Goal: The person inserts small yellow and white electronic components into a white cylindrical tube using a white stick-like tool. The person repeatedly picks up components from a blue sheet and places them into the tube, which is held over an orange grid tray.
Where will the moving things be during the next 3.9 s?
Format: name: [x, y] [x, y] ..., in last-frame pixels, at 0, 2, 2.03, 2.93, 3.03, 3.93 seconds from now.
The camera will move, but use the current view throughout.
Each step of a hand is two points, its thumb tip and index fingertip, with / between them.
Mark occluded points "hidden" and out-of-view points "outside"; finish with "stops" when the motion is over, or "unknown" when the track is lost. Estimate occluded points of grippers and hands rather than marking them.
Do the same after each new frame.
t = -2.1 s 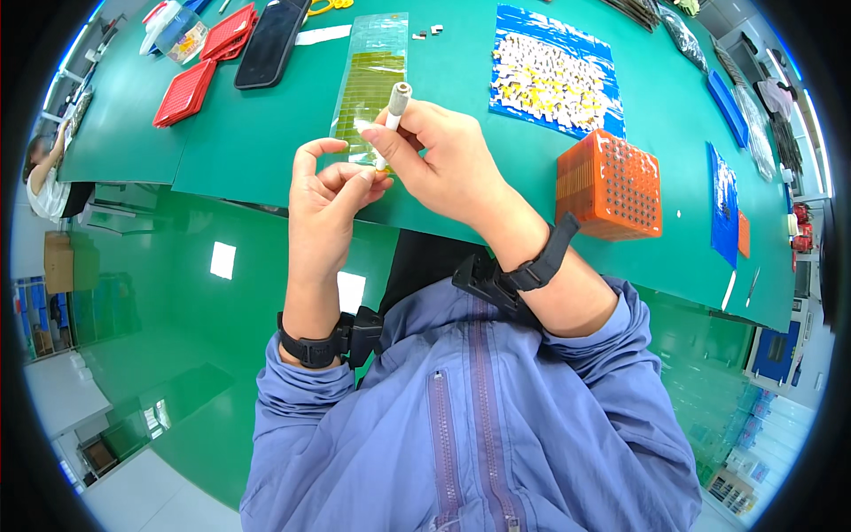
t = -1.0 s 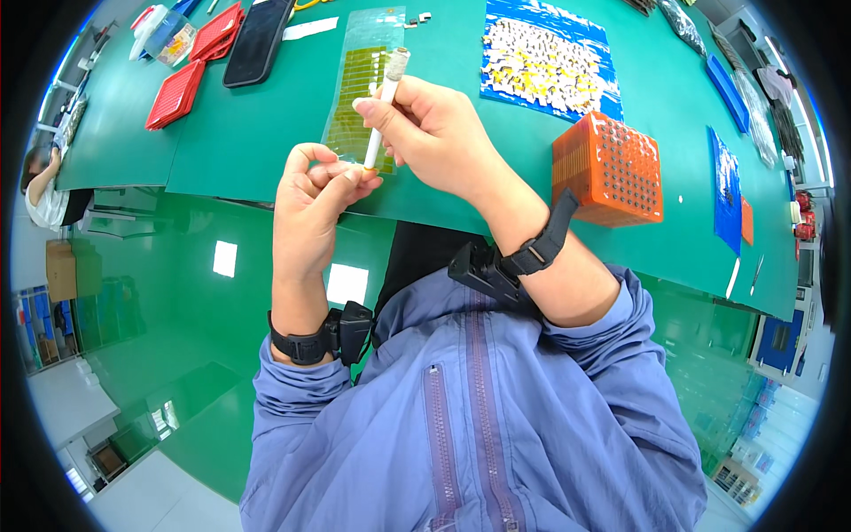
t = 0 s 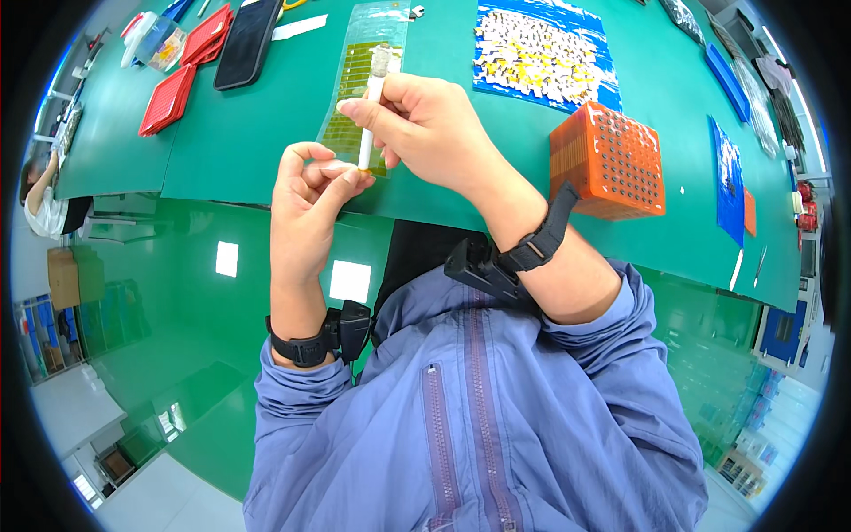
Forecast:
white stick tool: [372, 106] [681, 241] [683, 244] [682, 250] [680, 249] [668, 254]
clear sheet of yellow tape strips: [364, 82] outside stops
small yellow tape piece: [363, 172] [629, 221] [634, 228] [673, 252] [671, 250] [632, 260]
left hand: [351, 171]/[333, 153] [372, 58]/[354, 20] [394, 64]/[380, 24] [677, 259]/[697, 231] [675, 254]/[695, 230] [658, 292]/[683, 237]
right hand: [348, 112]/[364, 124] [676, 264]/[691, 241] [681, 263]/[694, 243] [692, 260]/[699, 242] [690, 257]/[697, 242] [686, 253]/[679, 238]

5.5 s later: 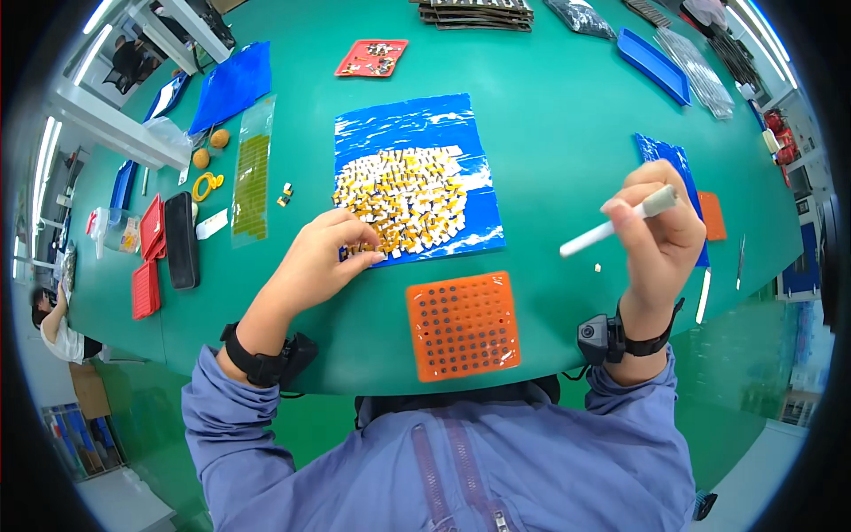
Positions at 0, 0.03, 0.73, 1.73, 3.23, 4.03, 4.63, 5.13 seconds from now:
white stick tool: [617, 223] [617, 228] [552, 305] [489, 321] [479, 323] [478, 324] [548, 305] [520, 324]
small yellow and white component: hidden hidden hidden [402, 357] [407, 354] [408, 354] [351, 303] hidden
left hand: [373, 259]/[369, 245] [379, 257]/[375, 243] [413, 254]/[403, 243] [390, 356]/[384, 343] [395, 355]/[391, 341] [397, 354]/[393, 341] [336, 299]/[330, 296] [279, 286]/[274, 276]
right hand: [610, 201]/[616, 201] [608, 206]/[615, 205] [519, 307]/[546, 305] [509, 327]/[504, 304] [499, 316]/[503, 300] [501, 315]/[500, 312] [534, 312]/[548, 304] [485, 330]/[510, 322]

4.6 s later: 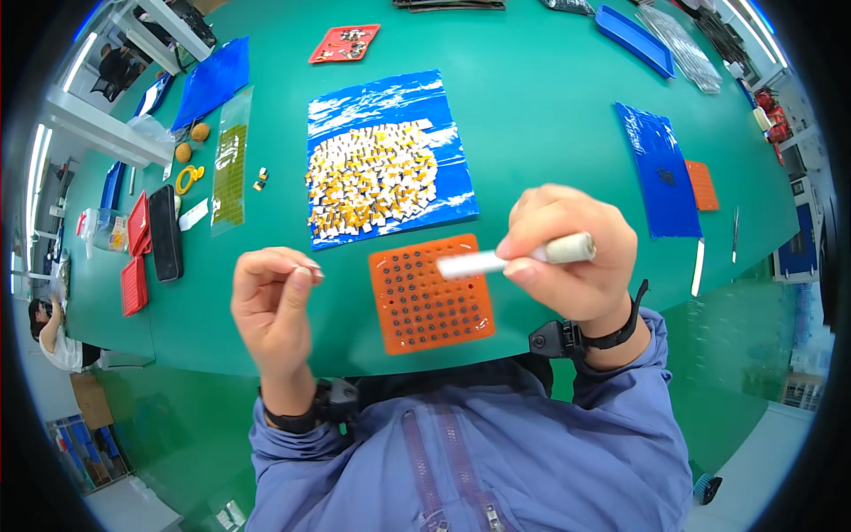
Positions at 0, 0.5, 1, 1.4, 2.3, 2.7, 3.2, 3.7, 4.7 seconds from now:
white stick tool: [512, 258] [487, 285] [518, 218] [509, 216] [456, 250] [473, 239] [449, 261] [427, 252] [479, 287]
small yellow and white component: [316, 274] hidden hidden hidden [281, 267] stops
small yellow and white component: hidden hidden hidden hidden [375, 290] [385, 281] [366, 290] [354, 273] [344, 231]
left hand: [301, 269]/[295, 267] [255, 267]/[250, 257] [373, 225]/[364, 213] [373, 228]/[362, 216] [368, 288]/[356, 278] [376, 273]/[371, 266] [356, 293]/[353, 282] [346, 273]/[342, 264] [334, 228]/[328, 220]
right hand: [497, 267]/[511, 257] [449, 293]/[475, 282] [501, 219]/[513, 210] [499, 224]/[504, 209] [485, 239]/[478, 226] [493, 234]/[491, 224] [467, 257]/[470, 237] [446, 247]/[447, 232] [443, 292]/[484, 287]

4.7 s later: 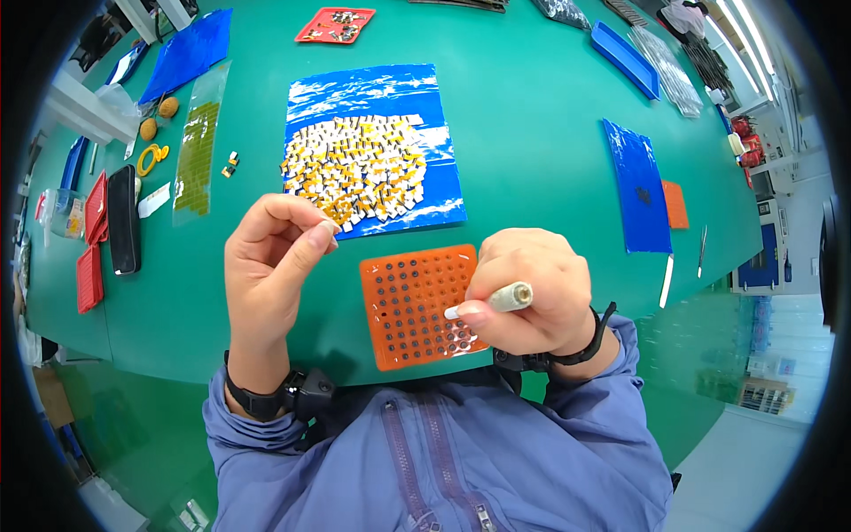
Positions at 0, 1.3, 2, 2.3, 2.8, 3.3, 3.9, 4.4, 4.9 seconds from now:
white stick tool: [489, 303] [508, 258] [440, 268] [437, 273] [441, 281] [438, 282] [433, 284] [432, 279] [495, 304]
small yellow and white component: [332, 231] hidden [231, 280] stops
left hand: [323, 228]/[317, 218] [341, 229]/[328, 221] [342, 308]/[336, 294] [346, 316]/[336, 302] [352, 320]/[342, 302] [348, 318]/[339, 304] [348, 320]/[339, 305] [345, 302]/[333, 289] [263, 257]/[255, 250]
right hand: [450, 308]/[495, 304] [499, 257]/[505, 246] [465, 272]/[460, 251] [462, 267]/[460, 257] [460, 281]/[464, 264] [456, 283]/[460, 262] [457, 282]/[461, 265] [460, 281]/[460, 268] [458, 315]/[483, 302]

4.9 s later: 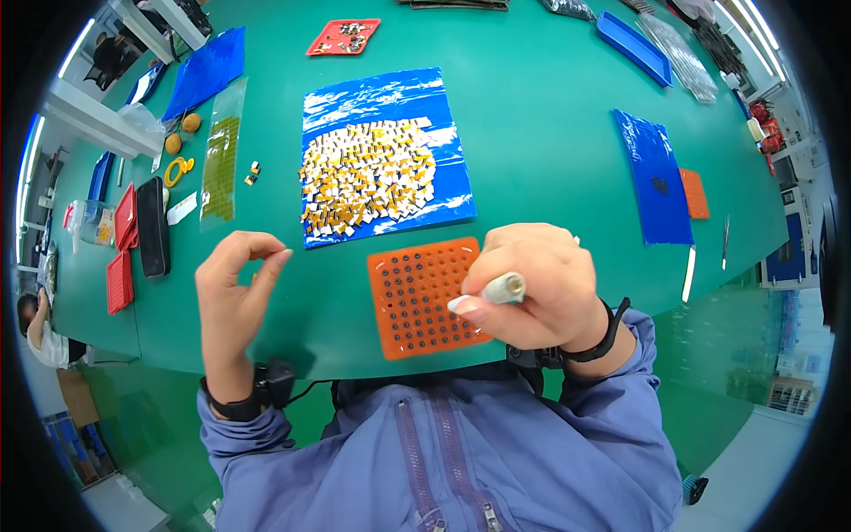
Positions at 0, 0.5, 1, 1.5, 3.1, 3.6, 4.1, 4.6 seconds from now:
white stick tool: [491, 293] [475, 289] [507, 250] [442, 256] [445, 281] [444, 284] stops
small yellow and white component: hidden hidden hidden [346, 282] [359, 302] stops
left hand: [281, 256]/[274, 250] [337, 240]/[334, 227] [361, 219]/[355, 213] [333, 276]/[336, 268] [361, 312]/[354, 296] [360, 311]/[352, 295] [359, 317]/[353, 298] [366, 306]/[354, 292]
right hand: [455, 304]/[478, 291] [448, 310]/[473, 286] [484, 261]/[499, 240] [471, 263]/[467, 237] [460, 285]/[461, 262] [463, 288]/[466, 271] [463, 283]/[461, 277] [464, 275]/[456, 276]

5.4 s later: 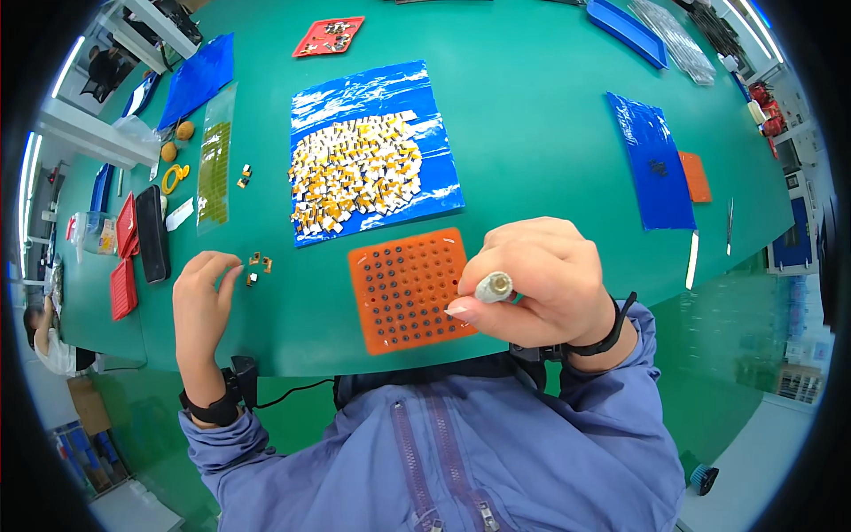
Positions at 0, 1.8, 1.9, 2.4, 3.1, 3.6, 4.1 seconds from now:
white stick tool: [489, 290] [425, 251] [423, 251] [421, 260] [421, 272] [421, 275] [425, 265]
small yellow and white component: hidden [338, 283] [337, 284] [342, 294] [343, 302] [344, 303] [342, 285]
left hand: [237, 269]/[234, 262] [322, 278]/[321, 271] [324, 277]/[321, 273] [329, 290]/[327, 283] [333, 299]/[329, 292] [329, 301]/[329, 292] [338, 280]/[330, 276]
right hand: [449, 307]/[479, 293] [447, 258]/[439, 237] [447, 258]/[439, 237] [444, 251]/[441, 239] [437, 274]/[445, 259] stops

